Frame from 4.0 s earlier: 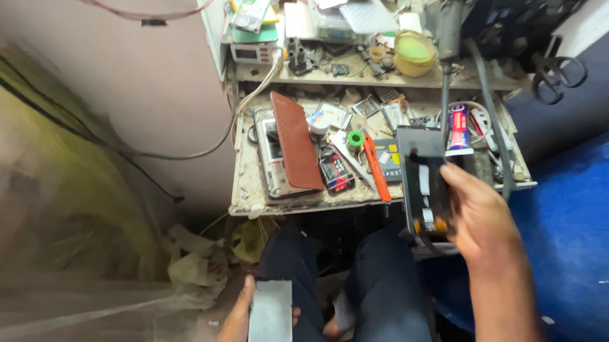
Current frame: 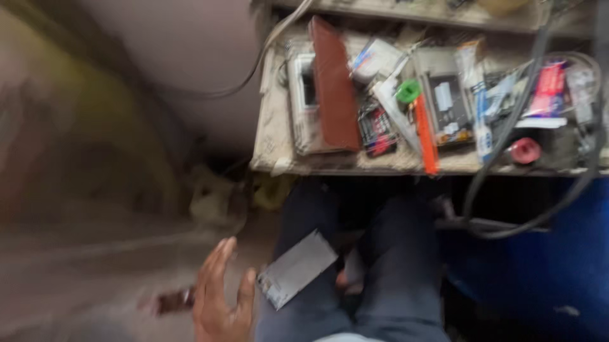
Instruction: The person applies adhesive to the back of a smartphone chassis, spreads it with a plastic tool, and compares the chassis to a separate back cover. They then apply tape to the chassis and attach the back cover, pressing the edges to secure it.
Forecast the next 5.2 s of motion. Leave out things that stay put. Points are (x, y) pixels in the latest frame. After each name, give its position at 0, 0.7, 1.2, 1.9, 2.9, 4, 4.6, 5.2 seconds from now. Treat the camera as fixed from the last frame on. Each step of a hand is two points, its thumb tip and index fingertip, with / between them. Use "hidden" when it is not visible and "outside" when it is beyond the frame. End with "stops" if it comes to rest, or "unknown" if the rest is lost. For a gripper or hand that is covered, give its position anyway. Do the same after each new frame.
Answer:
black tape roll: hidden outside outside outside outside outside outside (367, 332)
left hand: (248, 275)/(229, 251) outside outside outside outside outside outside (346, 336)/(330, 331)
right hand: (517, 34)/(543, 15) outside outside outside outside outside outside/(351, 333) outside

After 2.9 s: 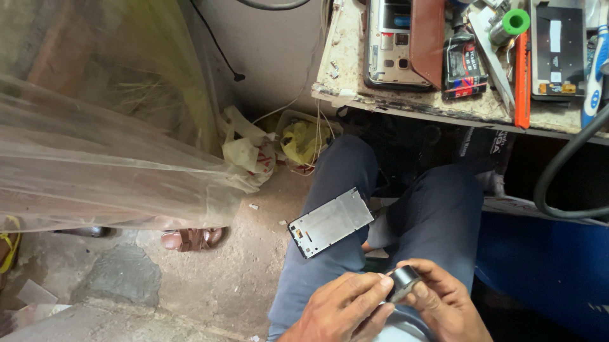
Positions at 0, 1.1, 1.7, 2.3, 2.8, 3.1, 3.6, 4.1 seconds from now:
black tape roll: (402, 283) (398, 270) (425, 261) (427, 242) (439, 245) (448, 246) (463, 248) (447, 256)
left hand: (391, 308)/(386, 281) (389, 270)/(399, 260) (411, 279)/(419, 253) (392, 249)/(379, 240) (409, 252)/(393, 244) (417, 254)/(405, 239) (442, 256)/(435, 237) (394, 249)/(394, 226)
right hand: (418, 283)/(400, 267) (406, 272)/(385, 254) (434, 259)/(407, 243) (428, 271)/(426, 264) (443, 269)/(439, 256) (432, 267)/(443, 263) (433, 272)/(449, 262) (449, 273)/(462, 265)

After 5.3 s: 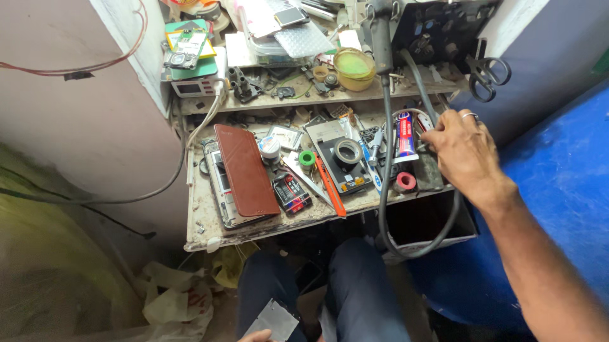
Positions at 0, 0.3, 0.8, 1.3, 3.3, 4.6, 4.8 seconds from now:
thin white tape ring: (411, 130) (423, 117) (444, 105) (348, 285) hidden outside outside
black-handled scissors: (483, 72) (483, 72) (483, 72) (483, 72) (530, 83) (348, 326) (392, 320)
left hand: (274, 333)/(270, 320) (273, 333)/(270, 321) (280, 337)/(276, 321) (324, 286)/(323, 265) outside/(297, 333) outside outside
right hand: (435, 142)/(424, 140) (456, 118)/(440, 121) (486, 114)/(471, 108) (372, 290)/(365, 283) (532, 96)/(533, 99) outside outside

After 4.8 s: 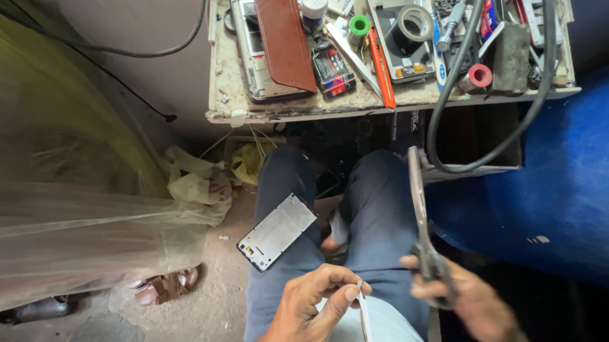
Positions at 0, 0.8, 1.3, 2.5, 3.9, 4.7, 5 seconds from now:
thin white tape ring: (364, 314) (363, 326) (366, 334) (353, 306) (383, 233) stops
black-handled scissors: (423, 237) (463, 333) (463, 328) (510, 45) hidden hidden hidden
left hand: (353, 291)/(355, 286) (360, 300)/(359, 291) (362, 305)/(369, 289) (343, 303)/(328, 237) (256, 295)/(229, 259) (281, 308)/(250, 265) (244, 281)/(207, 254)
right hand: (462, 291)/(418, 295) outside/(474, 323) outside/(474, 322) (506, 76)/(534, 59) (375, 229)/(382, 217) (303, 260)/(303, 261) (303, 232)/(302, 234)

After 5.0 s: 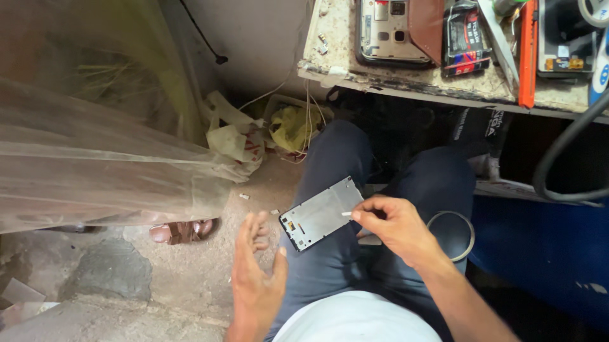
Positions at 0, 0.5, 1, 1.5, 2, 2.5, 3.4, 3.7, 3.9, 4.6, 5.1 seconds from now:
thin white tape ring: (449, 237) (449, 237) (449, 237) (449, 237) (450, 232) (447, 234) (433, 243) (392, 271) (391, 297) (378, 290) (411, 276)
left hand: (284, 253)/(250, 216) (298, 228)/(261, 192) (322, 210)/(285, 165) (326, 213)/(295, 157) (329, 210)/(288, 154) (320, 211)/(292, 152) (338, 248)/(328, 210) (373, 276)/(368, 258) (366, 286)/(364, 274) (356, 308)/(354, 293) (306, 228)/(281, 197)
right hand: (355, 215)/(352, 217) (336, 208)/(338, 206) (337, 209)/(339, 203) (361, 207)/(363, 202) (405, 221)/(405, 215) (444, 220)/(447, 215) (450, 231)/(452, 226) (414, 265)/(419, 257) (415, 308)/(406, 303) (395, 331)/(394, 322) (426, 316)/(424, 307)

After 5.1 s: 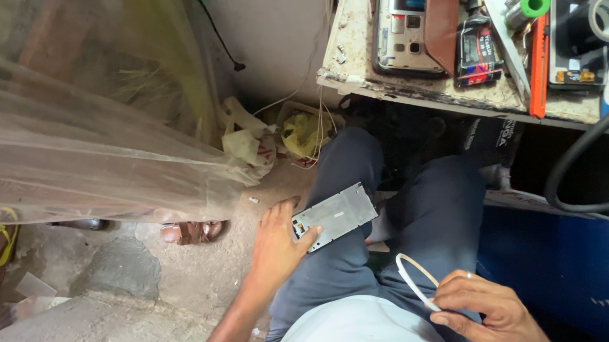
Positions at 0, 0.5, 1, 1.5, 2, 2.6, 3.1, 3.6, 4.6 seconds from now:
silver smartphone chassis: (333, 217) (333, 218) (337, 214) (329, 226) (322, 216) (302, 214) (321, 219) (328, 231) (321, 226)
black phone panel with orange flex cable: (577, 42) (577, 42) (577, 42) (577, 42) (577, 42) (577, 42) (581, 38) (596, 24) (580, 234)
thin white tape ring: (421, 282) (430, 275) (443, 273) outside (557, 1) (511, 20) stops
left hand: (319, 230)/(295, 198) (313, 227)/(297, 193) (309, 214)/(296, 183) (327, 196)/(319, 203) (309, 201)/(314, 200) (279, 210)/(297, 196) (291, 211)/(320, 193) (284, 235)/(327, 230) (277, 205)/(339, 194)
right hand: (435, 322)/(434, 313) (446, 314)/(442, 302) (467, 311)/(462, 296) outside (575, 21)/outside outside (554, 14)/outside outside (601, 156)/(585, 138)

